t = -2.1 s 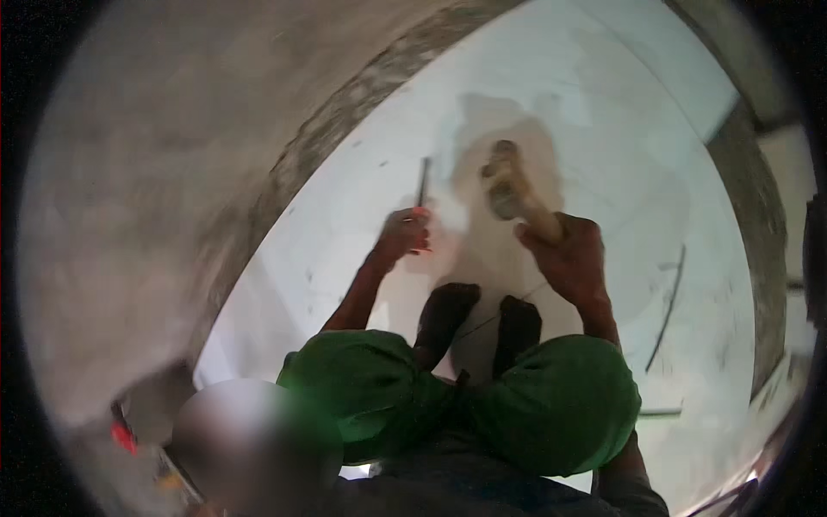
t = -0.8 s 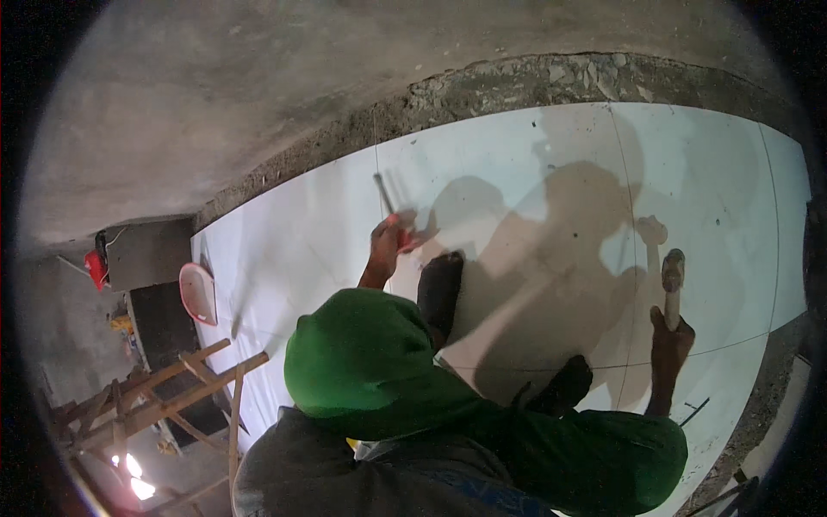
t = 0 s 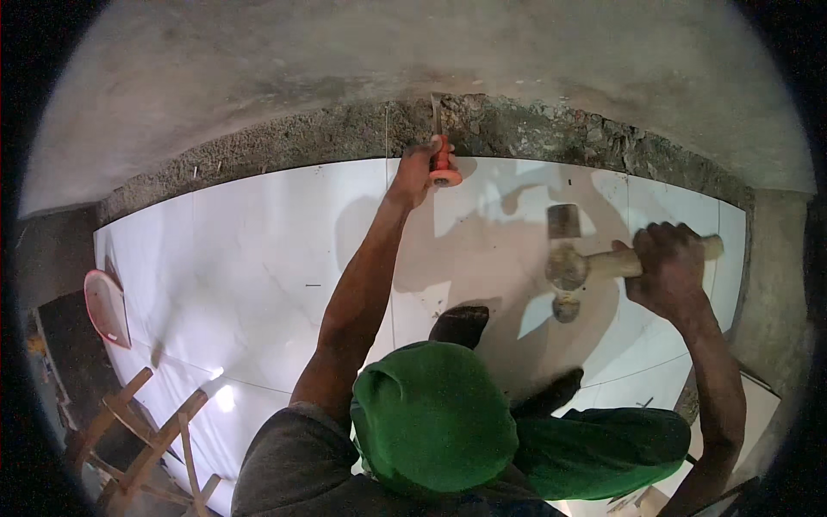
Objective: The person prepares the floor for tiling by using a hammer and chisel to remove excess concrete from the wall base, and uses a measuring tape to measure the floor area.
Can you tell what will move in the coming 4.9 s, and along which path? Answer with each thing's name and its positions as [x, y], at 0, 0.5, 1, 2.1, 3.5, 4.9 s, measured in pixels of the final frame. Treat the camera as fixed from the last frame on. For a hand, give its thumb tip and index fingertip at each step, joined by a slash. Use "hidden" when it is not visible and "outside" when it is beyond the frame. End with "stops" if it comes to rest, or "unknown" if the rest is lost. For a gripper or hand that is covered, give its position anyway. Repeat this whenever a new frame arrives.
chisel with orange grip: [441, 149] [438, 151] [439, 147] [443, 133] [436, 142] [456, 136]
wooden-handled ball-peen hammer: [605, 264] [503, 281] [473, 250] [477, 206] [479, 240] [494, 197]
left hand: [437, 140]/[451, 150] [430, 134]/[446, 145] [433, 130]/[446, 139] [437, 126]/[446, 129] [430, 131]/[440, 134] [448, 126]/[454, 128]
right hand: [636, 252]/[649, 255] [539, 275]/[532, 250] [511, 249]/[507, 232] [505, 235]/[507, 210] [504, 250]/[506, 242] [513, 228]/[508, 203]

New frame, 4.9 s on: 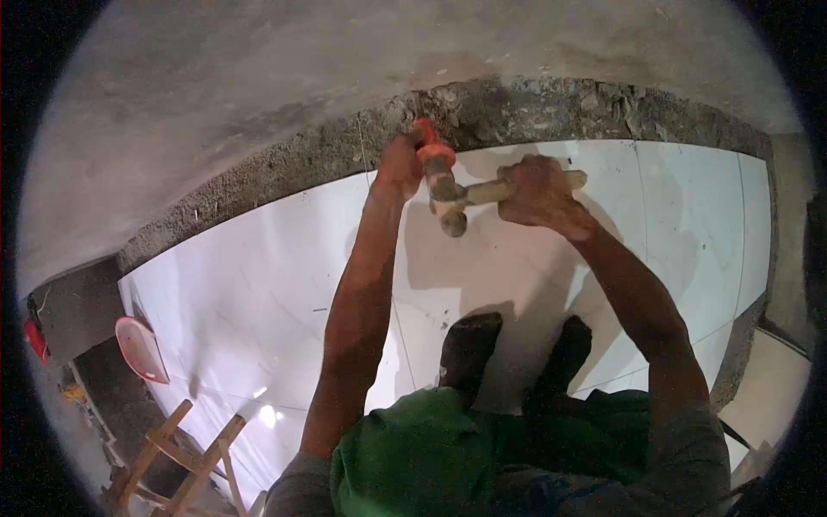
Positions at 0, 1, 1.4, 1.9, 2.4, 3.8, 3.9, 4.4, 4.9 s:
chisel with orange grip: [429, 136] [416, 118] [420, 122] [420, 107] [431, 155] [389, 155] [394, 153] [391, 146] [387, 150]
wooden-handled ball-peen hammer: [481, 194] [474, 208] [482, 225] [475, 237] [490, 244] [440, 280] [465, 309] [446, 200] [440, 269]
left hand: [418, 127]/[426, 127] [393, 100]/[415, 96] [398, 108]/[415, 102] [398, 88]/[407, 83] [420, 144]/[433, 140] [380, 145]/[391, 142] [383, 144]/[394, 140] [378, 138]/[391, 136] [377, 137]/[393, 139]
right hand: [507, 225]/[498, 197] [500, 214]/[507, 209] [510, 232]/[517, 223] [504, 239]/[511, 231] [512, 247]/[524, 240] [469, 252]/[463, 235] [469, 254]/[461, 237] [477, 230]/[477, 208] [477, 254]/[468, 235]

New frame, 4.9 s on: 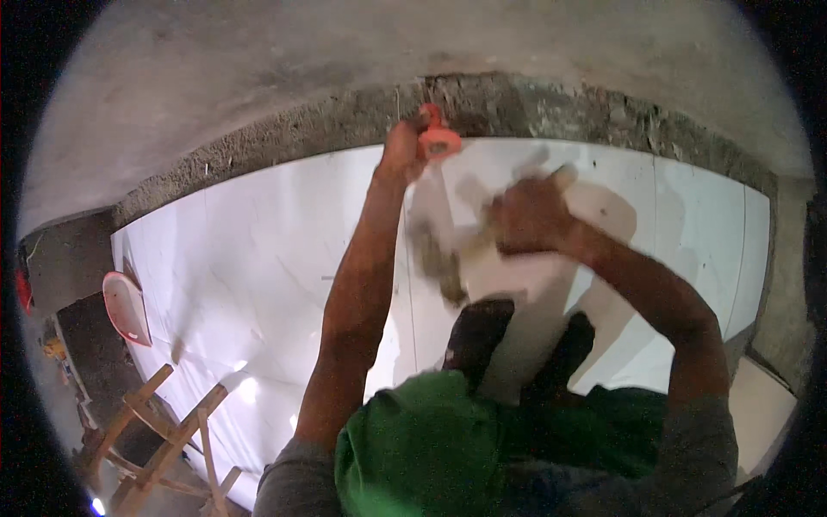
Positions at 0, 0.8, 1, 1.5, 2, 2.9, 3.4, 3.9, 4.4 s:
chisel with orange grip: [435, 124] [434, 120] [449, 114] [437, 117] [450, 110] [447, 133] [453, 123] [450, 132] [453, 132]
wooden-handled ball-peen hammer: [473, 247] [485, 281] [500, 171] [477, 229] [499, 237] [502, 247] [501, 191] [495, 226] [491, 273]
left hand: [428, 109]/[442, 115] [412, 100]/[438, 99] [428, 97]/[448, 95] [423, 103]/[441, 103] [428, 90]/[444, 83] [433, 117]/[452, 119] [434, 113]/[449, 114] [435, 119]/[456, 122] [436, 118]/[461, 124]
right hand: [512, 238]/[504, 218] [519, 238]/[510, 216] [537, 201]/[534, 187] [519, 213]/[510, 194] [514, 245]/[518, 231] [530, 253]/[530, 230] [528, 219]/[521, 199] [527, 231]/[523, 203] [520, 264]/[521, 249]

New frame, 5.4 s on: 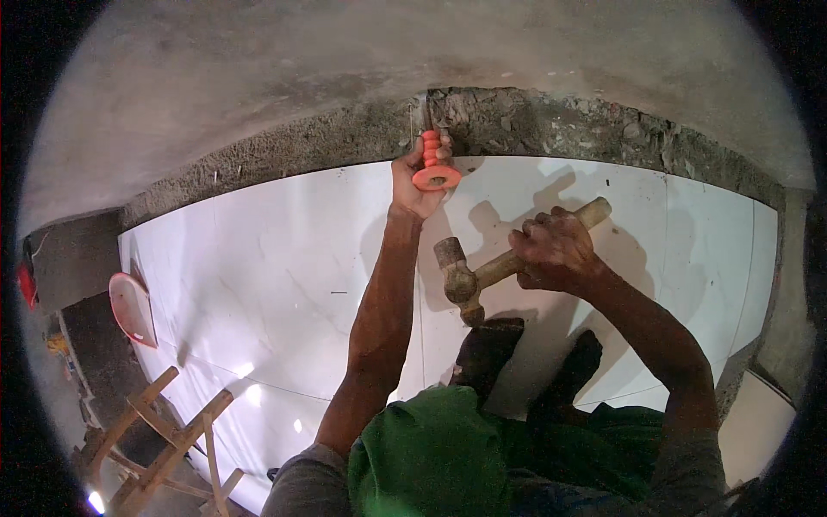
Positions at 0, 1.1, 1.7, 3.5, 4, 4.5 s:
chisel with orange grip: [432, 149] [436, 136] [440, 134] [458, 147] stops
wooden-handled ball-peen hammer: [495, 270] [472, 200] [478, 183] [500, 209] [481, 256] [497, 235]
left hand: [413, 137]/[434, 134] [423, 129]/[439, 128] [425, 115]/[440, 115] [450, 133]/[464, 140] [446, 132]/[461, 136] [446, 123]/[459, 124]
right hand: [526, 267]/[519, 243] [511, 226]/[507, 202] [515, 202]/[516, 185] [524, 244]/[521, 224] [515, 253]/[509, 234] [525, 236]/[514, 216]

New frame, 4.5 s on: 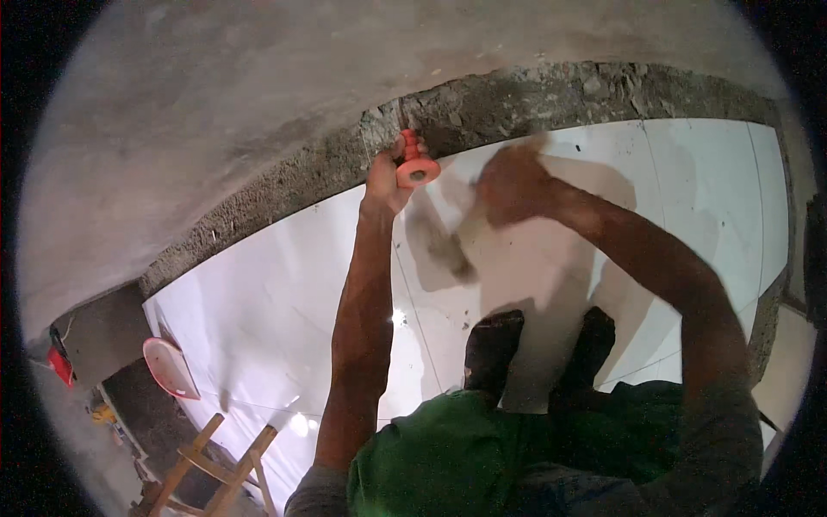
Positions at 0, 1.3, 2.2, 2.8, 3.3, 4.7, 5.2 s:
chisel with orange grip: [412, 150] [425, 148] [422, 142] [421, 136] [440, 146] [431, 134] [495, 232]
wooden-handled ball-peen hammer: [470, 229] [477, 206] [485, 261] [493, 227] [538, 257] [489, 189] [636, 276]
left hand: [398, 131]/[411, 128] [411, 142]/[428, 143] [407, 127]/[421, 126] [403, 126]/[422, 124] [428, 130]/[442, 133] [416, 126]/[429, 122] [500, 237]/[499, 231]
right hand: [499, 224]/[484, 206] [509, 208]/[502, 187] [505, 229]/[492, 215] [531, 223]/[524, 202] [575, 249]/[568, 233] [528, 196]/[518, 174] [663, 277]/[662, 258]

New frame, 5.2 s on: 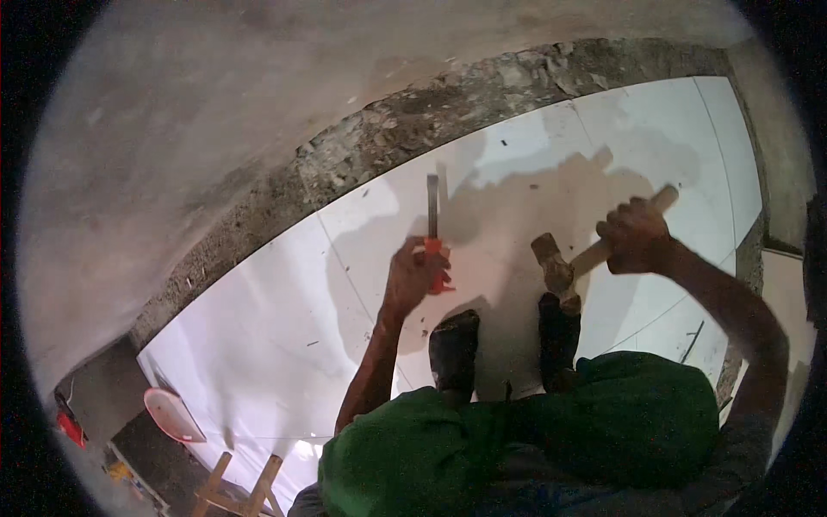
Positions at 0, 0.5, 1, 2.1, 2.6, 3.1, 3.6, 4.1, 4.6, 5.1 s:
chisel with orange grip: [434, 244] [461, 262] [445, 252] [391, 158] [395, 154] [396, 139] [385, 142] [387, 154] [390, 148] [384, 145]
wooden-handled ball-peen hammer: [587, 260] [561, 254] [560, 259] [517, 258] [478, 273] [458, 199] [452, 234] [464, 275] [458, 223] [451, 217]
left hand: [439, 248]/[439, 242] [466, 273]/[459, 260] [451, 260]/[447, 260] [400, 158]/[403, 163] [408, 155]/[407, 156] [404, 136]/[407, 153] [393, 140]/[393, 152] [397, 153]/[396, 162] [396, 145]/[399, 160] [385, 146]/[392, 153]
right hand: [615, 256]/[611, 238] [584, 257]/[589, 246] [580, 264]/[584, 242] [535, 238]/[532, 220] [497, 236]/[492, 222] [487, 209]/[481, 190] [486, 225]/[483, 205] [488, 252]/[481, 236] [487, 217]/[479, 201] [489, 214]/[484, 193]

